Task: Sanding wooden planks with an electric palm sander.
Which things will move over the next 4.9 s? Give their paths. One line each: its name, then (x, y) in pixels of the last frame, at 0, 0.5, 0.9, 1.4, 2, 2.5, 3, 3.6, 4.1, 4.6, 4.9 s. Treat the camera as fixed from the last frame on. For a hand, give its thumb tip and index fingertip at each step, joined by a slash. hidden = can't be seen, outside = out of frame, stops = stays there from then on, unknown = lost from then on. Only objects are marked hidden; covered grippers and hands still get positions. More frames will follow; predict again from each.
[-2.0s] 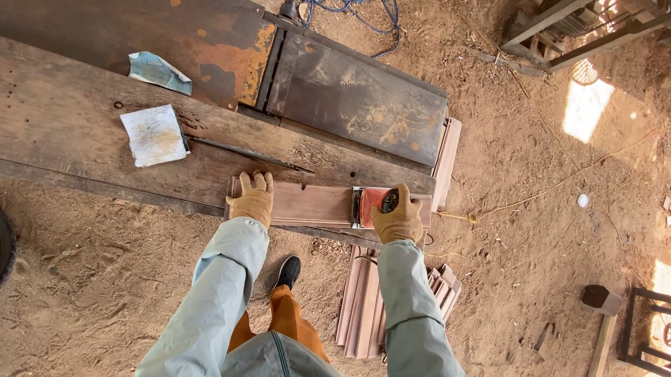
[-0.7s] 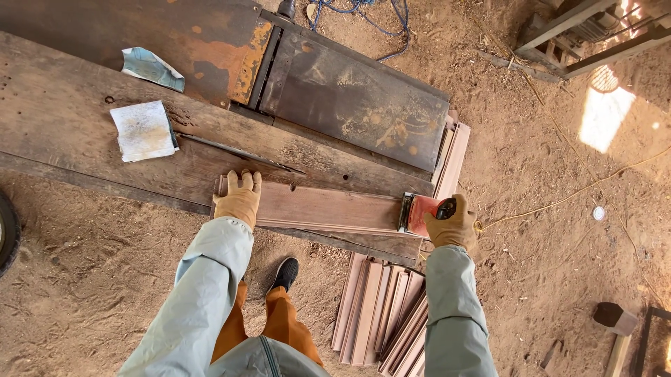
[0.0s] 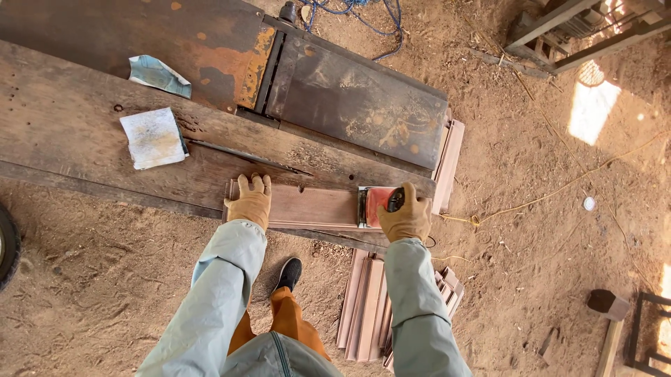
red and black electric palm sander: (383, 206) (368, 205) (378, 205) (402, 207) (419, 207) (412, 207) (377, 210) (363, 218) (408, 219) (429, 218) (419, 216)
left hand: (258, 210)/(267, 175) (257, 237)/(260, 177) (253, 236)/(252, 175) (255, 238)/(252, 179) (255, 239)/(255, 180) (256, 240)/(257, 179) (258, 242)/(260, 180) (248, 230)/(262, 186) (259, 242)/(264, 186) (263, 245)/(266, 187) (265, 239)/(270, 185)
right hand: (380, 206)/(402, 184) (367, 191)/(382, 190) (373, 200)/(392, 187) (400, 197)/(416, 191) (416, 204)/(437, 190) (410, 204)/(430, 190) (374, 206)/(394, 193) (363, 220)/(383, 197) (406, 219)/(427, 199) (429, 218)/(449, 201) (418, 217)/(438, 197)

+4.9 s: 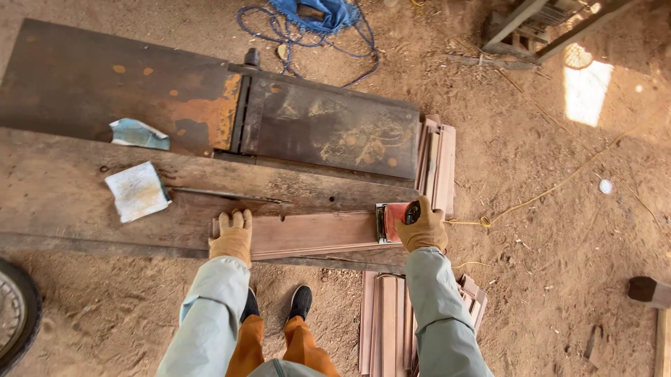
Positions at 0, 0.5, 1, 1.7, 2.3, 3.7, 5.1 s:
red and black electric palm sander: (399, 220) (359, 220) (339, 224) (301, 227) (291, 226) (350, 241) (385, 208)
left hand: (249, 262)/(249, 208) (248, 237)/(252, 202) stops
right hand: (399, 221)/(416, 198) (358, 221)/(376, 195) (335, 224)/(354, 198) (298, 227)/(314, 200) (289, 224)/(306, 198) (349, 243)/(363, 221) (383, 209)/(405, 185)

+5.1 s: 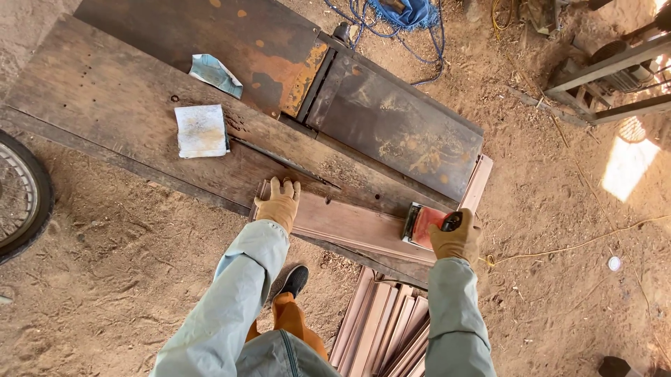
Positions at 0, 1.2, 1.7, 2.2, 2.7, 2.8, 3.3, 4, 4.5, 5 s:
red and black electric palm sander: (431, 227) (413, 216) (435, 233) (437, 239) (399, 228) (407, 232) (451, 245) (414, 235) (416, 239) (452, 244)
left hand: (286, 216)/(297, 182) (291, 211)/(299, 187) (284, 214)/(296, 181) (282, 215)/(295, 180) (281, 216)/(296, 181) (281, 215)/(296, 180) (281, 216)/(295, 180) (281, 219)/(294, 182) (283, 242)/(296, 181) (288, 244)/(299, 187)
right hand: (429, 227)/(457, 211) (415, 216)/(441, 200) (436, 234)/(461, 218) (437, 239)/(466, 225) (398, 226)/(423, 210) (404, 231)/(429, 214) (452, 247)/(480, 233) (414, 235)/(437, 218) (418, 238)/(439, 226) (453, 244)/(474, 232)

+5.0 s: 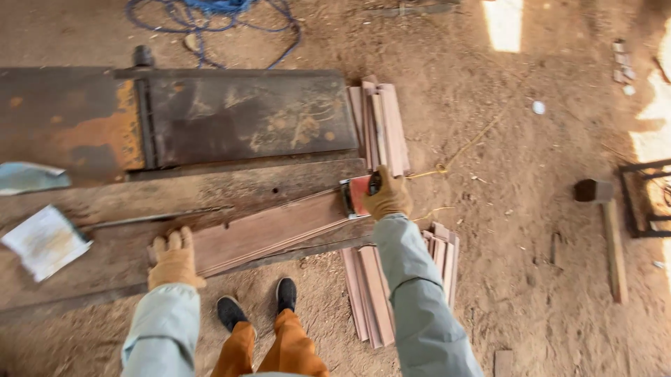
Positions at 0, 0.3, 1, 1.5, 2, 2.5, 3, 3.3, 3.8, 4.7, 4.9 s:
red and black electric palm sander: (364, 194) (360, 193) (289, 225) (232, 247) (178, 264) (223, 254) (184, 264) (219, 265) (193, 264) (358, 215) (359, 208)
left hand: (207, 285)/(186, 226) (209, 283)/(187, 222) (194, 288)/(170, 244) (173, 295)/(157, 248) (178, 292)/(160, 246) (159, 302)/(138, 244) (164, 297)/(143, 242) (158, 300)/(141, 243) (166, 293)/(146, 240) (180, 292)/(153, 237) (182, 291)/(154, 235)
right hand: (365, 192)/(377, 171) (361, 192)/(374, 170) (286, 225)/(300, 195) (231, 246)/(242, 218) (175, 262)/(186, 233) (220, 253)/(232, 221) (186, 266)/(189, 232) (219, 269)/(225, 238) (196, 268)/(198, 238) (361, 215)/(376, 195) (361, 204)/(377, 184)

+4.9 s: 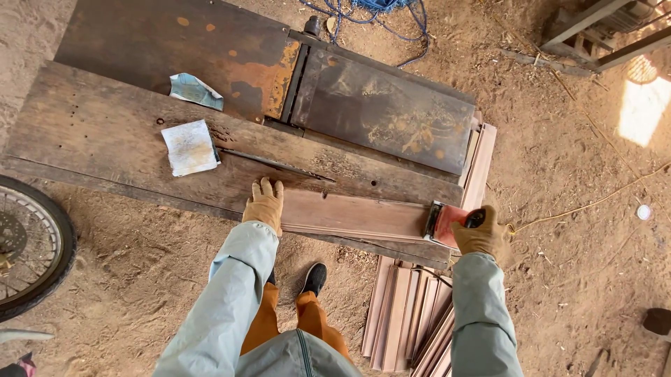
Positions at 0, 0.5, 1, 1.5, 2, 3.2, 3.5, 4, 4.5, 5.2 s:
red and black electric palm sander: (454, 225) (392, 209) (338, 204) (349, 222) (422, 232) (423, 207) (434, 205) (416, 196) (412, 199) (438, 216)
left hand: (280, 233)/(277, 179) (278, 227)/(278, 180) (275, 210)/(278, 180) (273, 213)/(277, 179) (281, 233)/(277, 179) (281, 236)/(278, 179) (275, 233)/(278, 179) (273, 228)/(277, 180) (278, 234)/(277, 179) (280, 235)/(279, 178)
right hand: (459, 222)/(481, 210) (392, 209)/(412, 191) (339, 201)/(356, 177) (348, 227)/(363, 198) (422, 234)/(446, 216) (423, 204)/(443, 185) (435, 204)/(457, 187) (414, 194)/(437, 174) (415, 199)/(436, 182) (438, 216)/(460, 197)

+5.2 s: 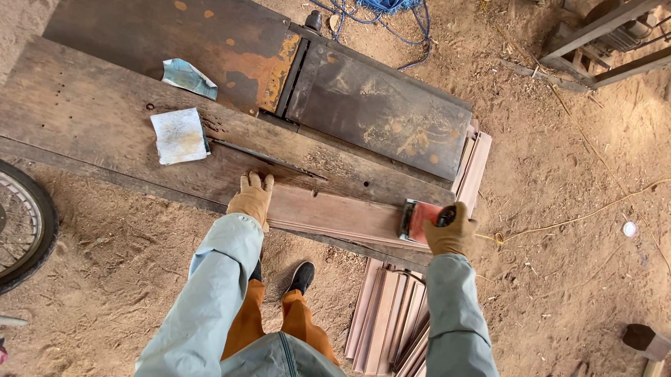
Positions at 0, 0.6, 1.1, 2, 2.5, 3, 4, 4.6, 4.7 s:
red and black electric palm sander: (428, 222) (417, 222) (439, 229) (436, 234) (405, 219) (347, 209) (348, 229) (314, 222) (318, 224)
right hand: (428, 222)/(451, 205) (418, 223)/(440, 205) (440, 228)/(462, 214) (437, 235)/(460, 219) (404, 219)/(426, 201) (347, 207)/(368, 187) (347, 232)/(366, 207) (305, 216)/(325, 201) (308, 220)/(328, 203)

